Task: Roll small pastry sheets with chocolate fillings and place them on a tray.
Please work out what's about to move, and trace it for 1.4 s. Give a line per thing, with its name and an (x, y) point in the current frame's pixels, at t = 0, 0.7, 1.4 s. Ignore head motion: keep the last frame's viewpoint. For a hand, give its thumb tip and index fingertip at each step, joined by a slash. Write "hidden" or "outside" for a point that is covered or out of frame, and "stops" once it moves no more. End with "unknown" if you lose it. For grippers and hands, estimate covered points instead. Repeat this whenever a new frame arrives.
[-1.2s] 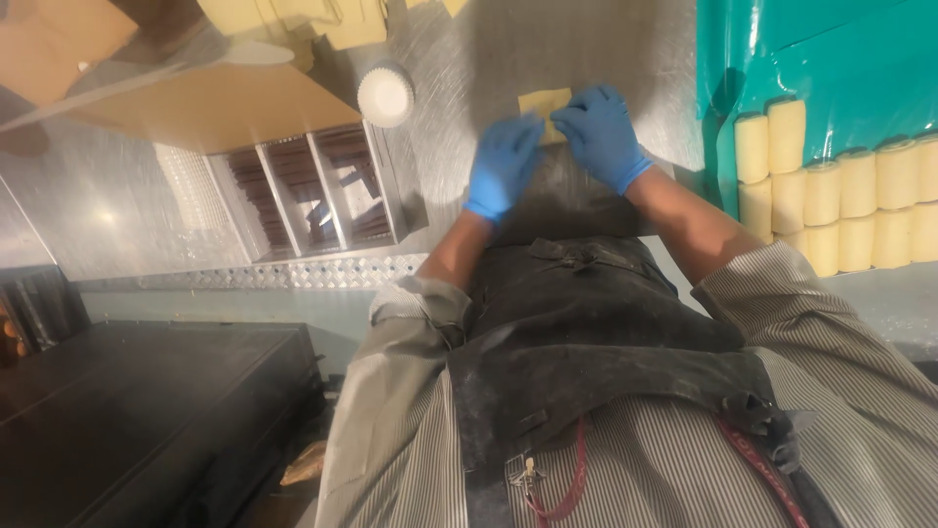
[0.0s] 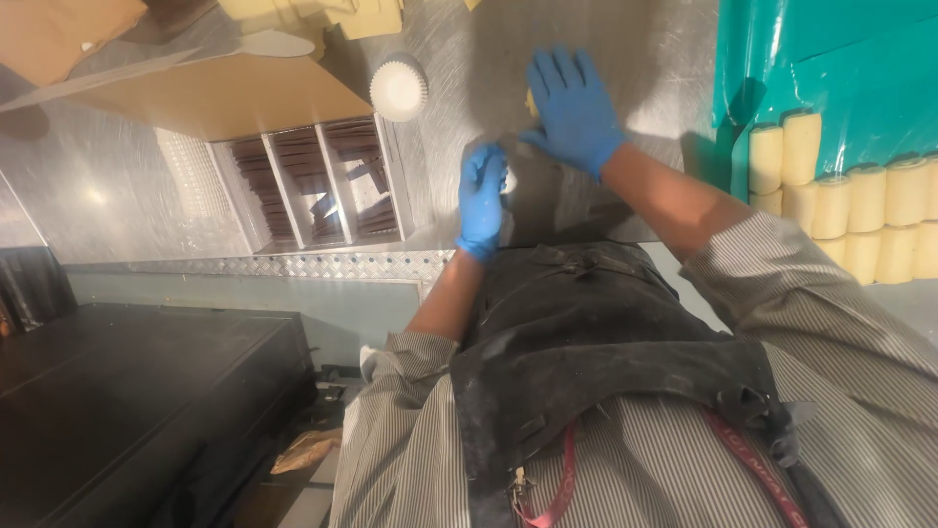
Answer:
pastry sheet with chocolate filling: (536, 103) (608, 193) (667, 231)
left hand: (497, 160)/(502, 151) (562, 203)/(576, 161) (611, 114)/(607, 100)
right hand: (523, 134)/(533, 66) (606, 194)/(608, 160) (628, 276)/(636, 194)

